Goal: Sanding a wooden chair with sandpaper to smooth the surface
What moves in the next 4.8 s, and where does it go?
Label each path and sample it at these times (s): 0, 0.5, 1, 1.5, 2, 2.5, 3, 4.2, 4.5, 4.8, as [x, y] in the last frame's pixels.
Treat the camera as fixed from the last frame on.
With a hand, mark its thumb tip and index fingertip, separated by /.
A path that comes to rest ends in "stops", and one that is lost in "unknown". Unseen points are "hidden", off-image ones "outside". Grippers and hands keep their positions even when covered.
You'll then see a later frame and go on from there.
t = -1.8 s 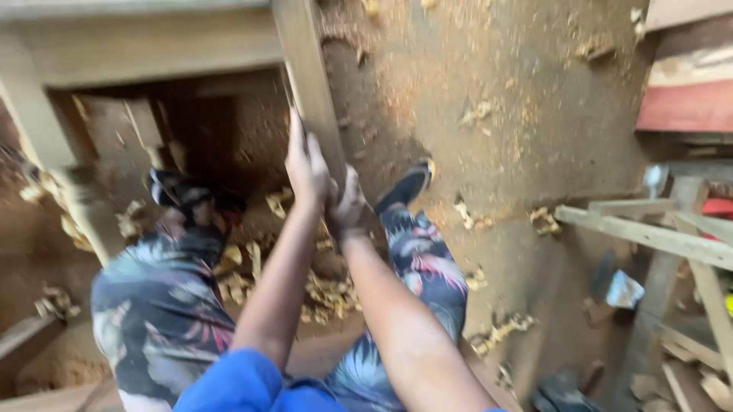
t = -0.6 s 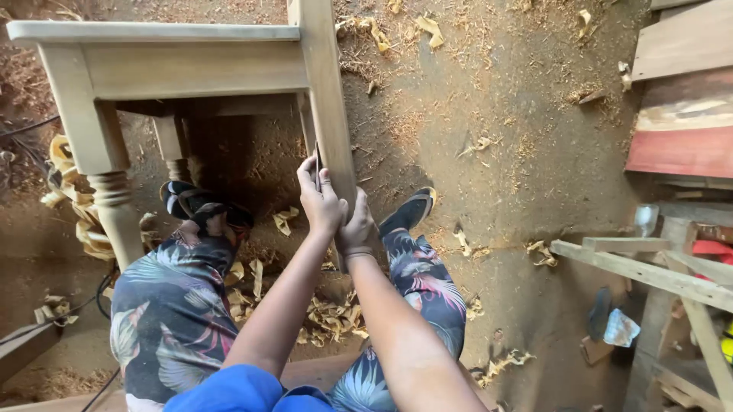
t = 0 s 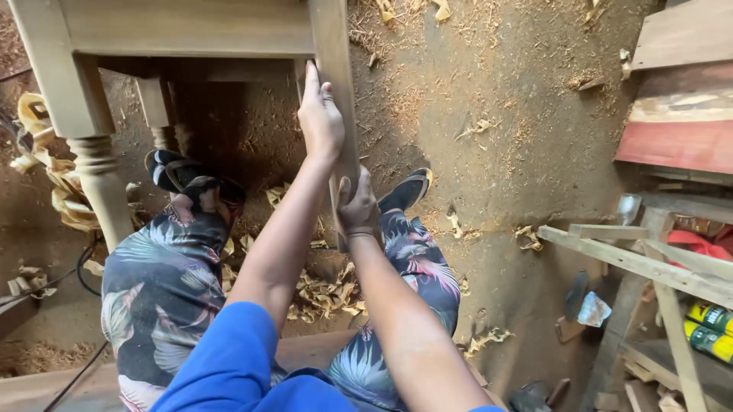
wooden chair: [212, 29] [217, 28] [213, 29] [223, 35] [219, 23] [229, 32] [221, 26] [221, 27] [222, 20] [226, 27]
folded reddish sandpaper: hidden hidden hidden hidden hidden hidden hidden hidden [315, 76] [317, 99]
left hand: [325, 88]/[310, 61] [328, 86]/[312, 60] [329, 103]/[312, 76] [330, 120]/[311, 92] [342, 141]/[329, 108] [342, 154]/[335, 121] [342, 151]/[335, 117] [332, 112]/[315, 79] [331, 121]/[316, 89] [333, 139]/[319, 107]

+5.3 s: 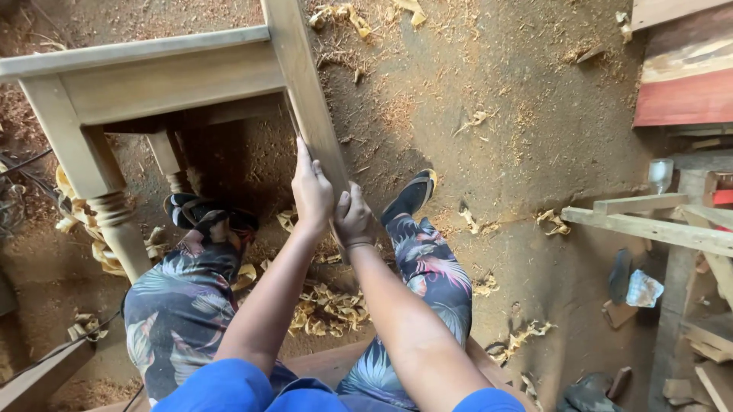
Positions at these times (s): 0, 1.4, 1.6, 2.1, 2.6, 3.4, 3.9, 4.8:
wooden chair: [200, 78] [207, 73] [212, 79] [207, 75] [196, 78] [200, 82] [204, 80] [184, 142]
folded reddish sandpaper: [294, 124] [291, 106] [292, 108] [296, 115] [295, 131] hidden hidden [306, 218]
left hand: [314, 156]/[295, 131] [309, 134]/[291, 112] [313, 135]/[291, 109] [315, 147]/[294, 119] [323, 157]/[298, 131] [317, 146]/[292, 120] [322, 167]/[306, 137] [290, 220]/[288, 215]
right hand: [345, 193]/[346, 181] [346, 191]/[348, 180] [346, 192]/[348, 181] [346, 191]/[348, 180] [345, 191]/[348, 180] [352, 188]/[348, 193] [352, 184]/[348, 192] [343, 226]/[345, 206]

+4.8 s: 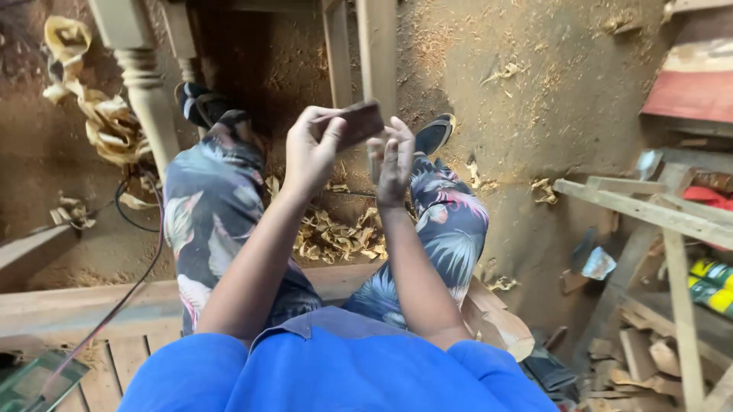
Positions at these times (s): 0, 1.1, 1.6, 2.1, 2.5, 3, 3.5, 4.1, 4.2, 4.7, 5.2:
wooden chair: [246, 5] outside outside outside outside [133, 40] [135, 54] outside outside outside outside
folded reddish sandpaper: [357, 124] [354, 50] [358, 35] [354, 99] [351, 117] [348, 89] [356, 66] [357, 23] [357, 77] [355, 24] [364, 149]
left hand: [341, 123]/[340, 117] [167, 89]/[126, 81] [169, 85]/[126, 82] [166, 88]/[124, 85] [163, 88]/[118, 83] [164, 91]/[119, 84] [164, 89]/[119, 84] [164, 88]/[117, 87] [157, 91]/[120, 90] [153, 89]/[122, 89] [166, 98]/[164, 118]
right hand: [393, 139]/[395, 120] [350, 32]/[384, 12] [358, 16]/outside [357, 84]/[394, 56] [355, 108]/[387, 83] [356, 73]/[389, 43] [367, 44]/[396, 25] [363, 3]/[370, 14] [364, 55]/[373, 60] [362, 2]/[380, 6] [368, 137]/[398, 126]

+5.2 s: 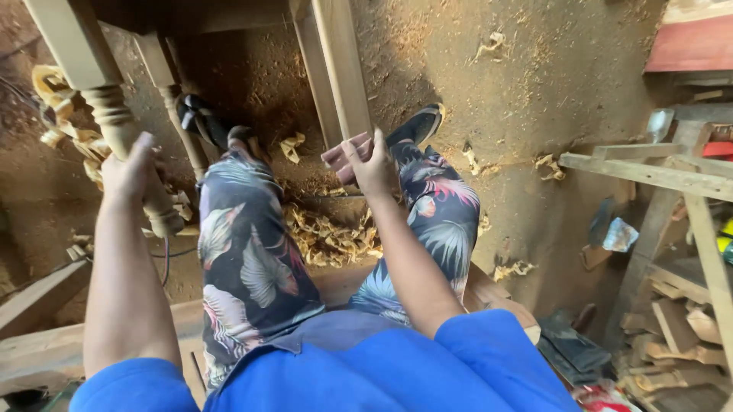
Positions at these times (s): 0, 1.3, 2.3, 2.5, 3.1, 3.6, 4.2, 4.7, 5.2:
wooden chair: [218, 11] [260, 72] outside outside outside outside outside outside outside
folded reddish sandpaper: [345, 158] [477, 173] [366, 146] [367, 137] [365, 54] [356, 94] [369, 77] [369, 135] [369, 136]
left hand: [147, 137]/[150, 156] [195, 214]/[204, 237] [221, 132]/[177, 93] [220, 103]/[170, 61] outside outside/[161, 16] outside outside unknown
right hand: [346, 146]/[377, 129] [464, 167]/[495, 118] [368, 134]/[390, 120] [370, 116]/[392, 101] [373, 39]/[393, 27] [366, 78]/[394, 64] [387, 63]/[404, 50] [379, 121]/[404, 108] [378, 120]/[400, 103]

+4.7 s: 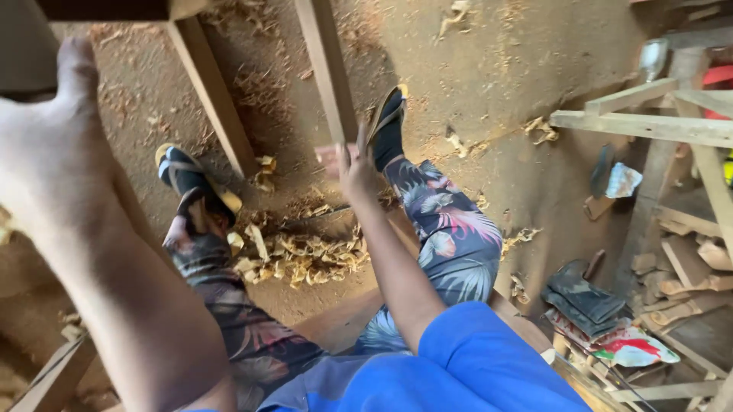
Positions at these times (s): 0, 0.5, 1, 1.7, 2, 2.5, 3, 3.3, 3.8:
wooden chair: [143, 9] [173, 52] [199, 90] [119, 10] outside outside outside outside [167, 40]
folded reddish sandpaper: [332, 158] [332, 159] [315, 94] [321, 135] [307, 74] [321, 136] [314, 117] [311, 100] [329, 179]
right hand: [339, 142]/[365, 119] [338, 140]/[359, 115] [328, 75]/[351, 47] [337, 110]/[352, 83] [324, 52]/[343, 28] [335, 110]/[348, 83] [334, 100]/[345, 73] [326, 80]/[346, 54] [340, 164]/[364, 139]

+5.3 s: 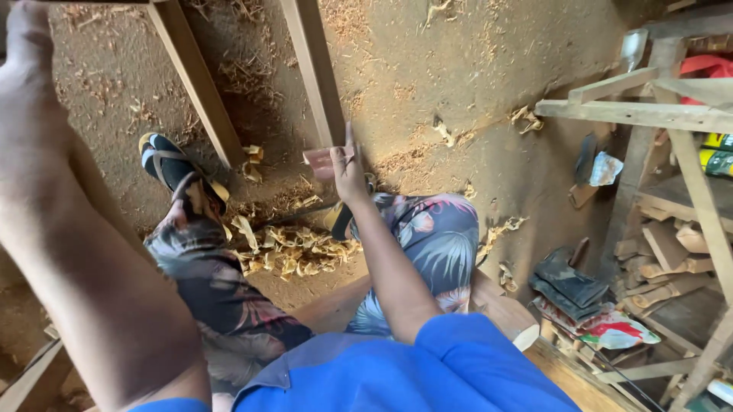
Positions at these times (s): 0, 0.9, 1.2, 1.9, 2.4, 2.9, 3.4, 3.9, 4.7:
wooden chair: hidden [188, 47] [162, 15] outside outside outside outside outside outside
folded reddish sandpaper: [322, 162] [314, 74] [312, 129] [312, 136] [292, 53] [279, 5] [308, 93] [321, 155] [310, 127]
right hand: [332, 140]/[352, 113] [328, 54]/[340, 30] [320, 105]/[336, 74] [325, 113]/[340, 85] [310, 31]/[326, 2] outside [327, 69]/[340, 46] [336, 130]/[349, 105] [320, 111]/[342, 86]

